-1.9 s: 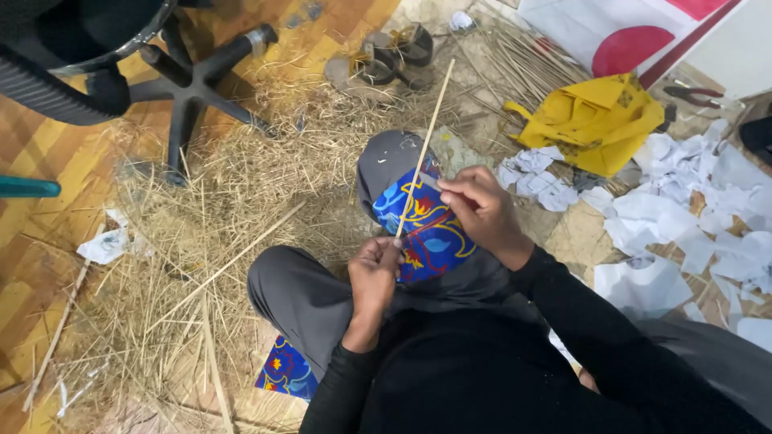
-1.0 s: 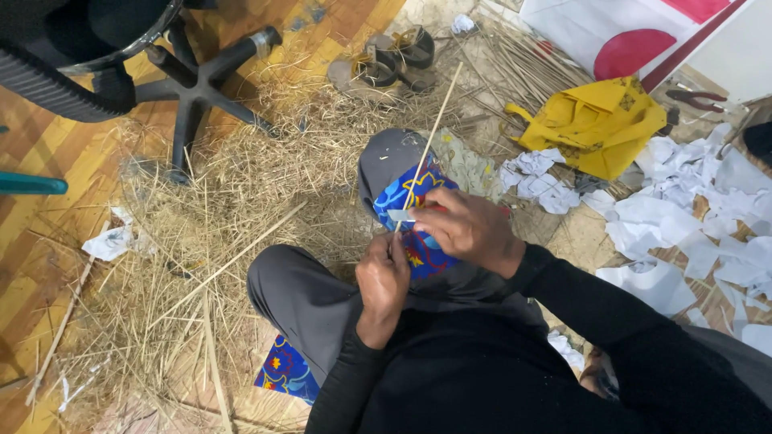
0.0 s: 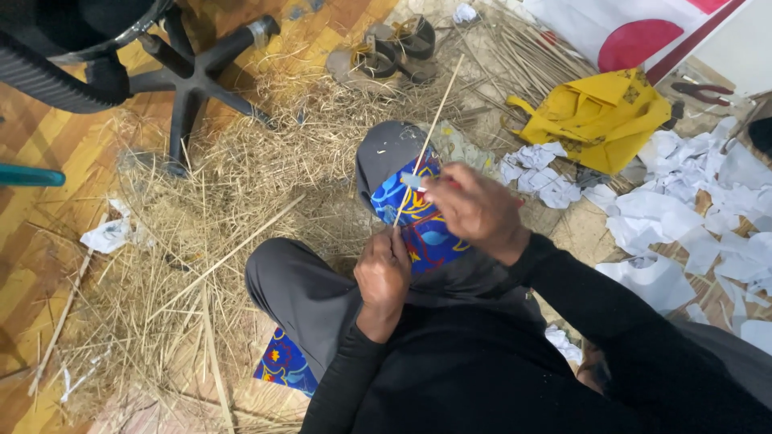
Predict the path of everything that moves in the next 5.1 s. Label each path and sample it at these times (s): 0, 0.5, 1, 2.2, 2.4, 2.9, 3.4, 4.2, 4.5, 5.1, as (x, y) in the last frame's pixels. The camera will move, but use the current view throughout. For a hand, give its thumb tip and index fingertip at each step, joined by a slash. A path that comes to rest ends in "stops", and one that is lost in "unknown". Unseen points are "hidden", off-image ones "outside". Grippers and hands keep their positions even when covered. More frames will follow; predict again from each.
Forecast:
thin bamboo stick: (426, 147) (427, 145) (427, 143) (434, 130) (433, 131) (424, 158) stops
red utility knife: (434, 188) (441, 200) (426, 220) (437, 198) (434, 204) (465, 144) (439, 185) (439, 184) (506, 63) (481, 106)
left hand: (396, 227)/(393, 233) (397, 227)/(393, 233) (398, 228)/(395, 233) (402, 213)/(398, 215) (399, 217)/(395, 219) (392, 237)/(388, 242) (391, 232)/(388, 237) (391, 237)/(388, 245) (390, 243)/(386, 249) (394, 235)/(389, 246)
right hand: (434, 196)/(424, 189) (434, 205)/(425, 202) (416, 224)/(405, 221) (424, 205)/(414, 199) (420, 212)/(411, 205) (459, 146)/(456, 144) (427, 196)/(416, 188) (425, 193)/(417, 188) (504, 62)/(506, 55) (474, 103)/(474, 105)

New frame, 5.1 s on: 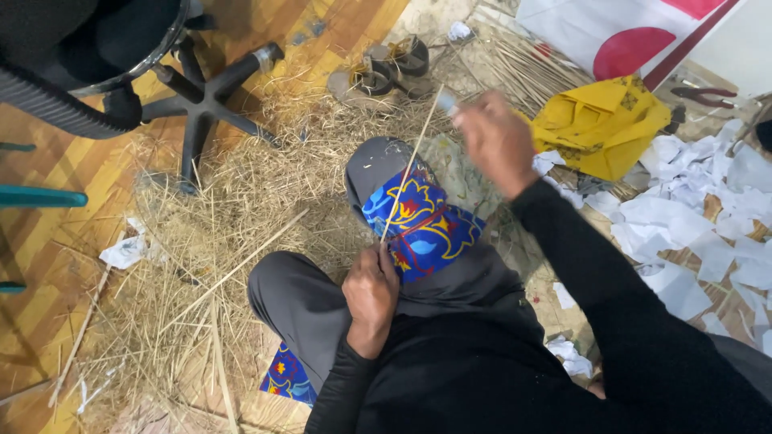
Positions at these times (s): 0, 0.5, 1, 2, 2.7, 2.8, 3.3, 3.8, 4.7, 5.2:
thin bamboo stick: (410, 166) (408, 157) (407, 159) (408, 157) (410, 158) (408, 160) (410, 165) (413, 168) (437, 173) (389, 169)
red utility knife: (464, 118) (454, 174) (445, 193) (418, 224) (430, 180) (450, 120) (424, 209) (481, 141) (442, 214) (473, 219)
left hand: (385, 245)/(381, 255) (384, 245)/(388, 246) (386, 241)/(394, 249) (391, 239)/(399, 245) (388, 244)/(396, 250) (387, 246)/(395, 252) (388, 250)/(395, 257) (392, 252)/(394, 253) (404, 255)/(407, 255) (366, 264)/(373, 265)
right hand: (458, 115)/(458, 117) (444, 170)/(442, 160) (439, 195)/(435, 182) (416, 234)/(405, 231) (420, 186)/(423, 182) (439, 124)/(440, 124) (415, 217)/(409, 213) (462, 125)/(463, 135) (416, 208)/(420, 185) (448, 209)/(453, 185)

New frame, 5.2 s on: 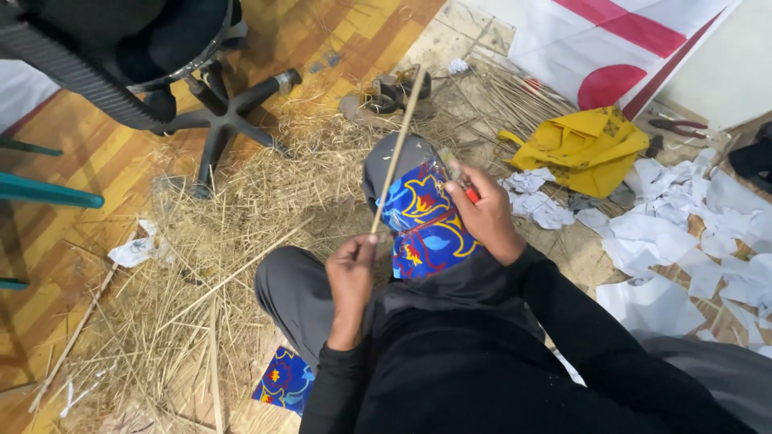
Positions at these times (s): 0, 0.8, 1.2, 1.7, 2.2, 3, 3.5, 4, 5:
thin bamboo stick: (397, 153) (363, 143) (420, 141) (425, 132) (421, 148) (418, 158) (422, 148) stops
red utility knife: (470, 193) (410, 244) (440, 275) (430, 194) (443, 165) (444, 165) (438, 171) (432, 193) (429, 204)
left hand: (372, 240)/(378, 242) (356, 232)/(361, 232) (396, 217)/(403, 220) (399, 209)/(407, 215) (398, 221)/(406, 227) (396, 234)/(405, 238) (399, 224)/(407, 228) (397, 233)/(405, 238) (398, 225)/(407, 230)
right hand: (449, 184)/(453, 162) (406, 244)/(404, 241) (435, 283)/(422, 268) (427, 205)/(410, 192) (442, 179)/(431, 167) (443, 177)/(431, 167) (437, 182)/(424, 173) (428, 203)/(418, 198) (429, 215)/(416, 207)

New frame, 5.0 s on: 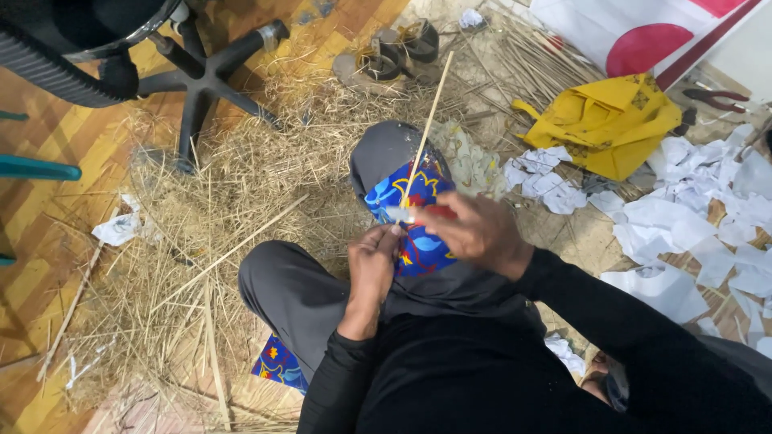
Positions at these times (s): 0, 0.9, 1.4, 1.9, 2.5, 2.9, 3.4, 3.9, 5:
thin bamboo stick: (423, 142) (418, 152) (417, 157) (421, 159) (424, 157) (422, 159) (416, 153) (416, 153) (417, 160)
red utility knife: (432, 215) (428, 210) (453, 146) (505, 83) (447, 187) (436, 201) (426, 217) (440, 188) (434, 207)
left hand: (396, 230)/(406, 236) (395, 240)/(404, 243) (393, 243)/(401, 246) (393, 245)/(401, 254) (396, 245)/(401, 241) (394, 246)/(398, 244) (390, 241)/(396, 239) (394, 242)/(402, 244) (393, 248)/(401, 253)
right hand: (431, 228)/(416, 218) (429, 223)/(420, 216) (449, 161)/(438, 147) (517, 87)/(504, 65) (440, 202)/(432, 193) (432, 214)/(420, 205) (428, 231)/(416, 223) (433, 200)/(425, 193) (434, 221)/(421, 214)

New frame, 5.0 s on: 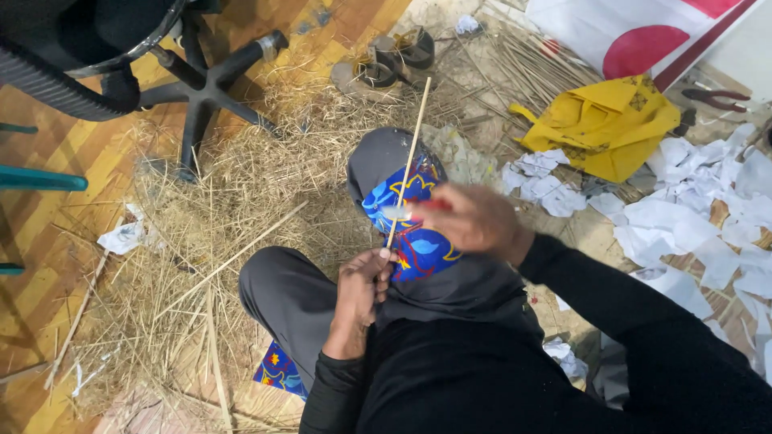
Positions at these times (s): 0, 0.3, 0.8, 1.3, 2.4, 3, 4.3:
thin bamboo stick: (409, 164) (404, 158) (404, 161) (403, 167) (407, 178) (389, 274) (397, 272)
red utility knife: (425, 210) (417, 229) (438, 165) (422, 203) (405, 217) (415, 216) (422, 211)
left hand: (387, 252)/(395, 257) (385, 250)/(393, 257) (386, 250)/(393, 252) (385, 255)/(394, 258) (385, 262)/(394, 264) (256, 270)/(246, 278) (218, 249)/(210, 267)
right hand: (426, 224)/(412, 217) (417, 241)/(405, 233) (434, 182)/(421, 171) (421, 217)/(411, 208) (412, 211)/(392, 190) (419, 211)/(406, 199) (432, 211)/(418, 195)

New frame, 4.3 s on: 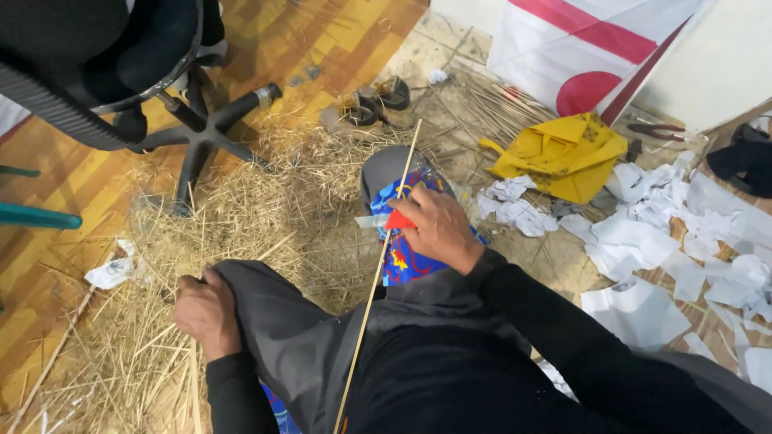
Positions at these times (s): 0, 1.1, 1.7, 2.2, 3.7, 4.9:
thin bamboo stick: (378, 277) (375, 239) (351, 252) (422, 127) (432, 141) (425, 145)
red utility knife: (398, 221) (393, 214) (426, 209) (431, 183) (417, 218) (416, 221)
left hand: (209, 271)/(200, 289) (219, 245)/(208, 259) (177, 298)/(175, 294) (314, 258)/(313, 251) (377, 265)/(376, 263) (385, 253)/(387, 251)
right hand: (407, 220)/(393, 205) (394, 214)/(389, 199) (428, 213)/(426, 201) (408, 176)/(410, 180) (395, 216)/(396, 216) (393, 226)/(390, 221)

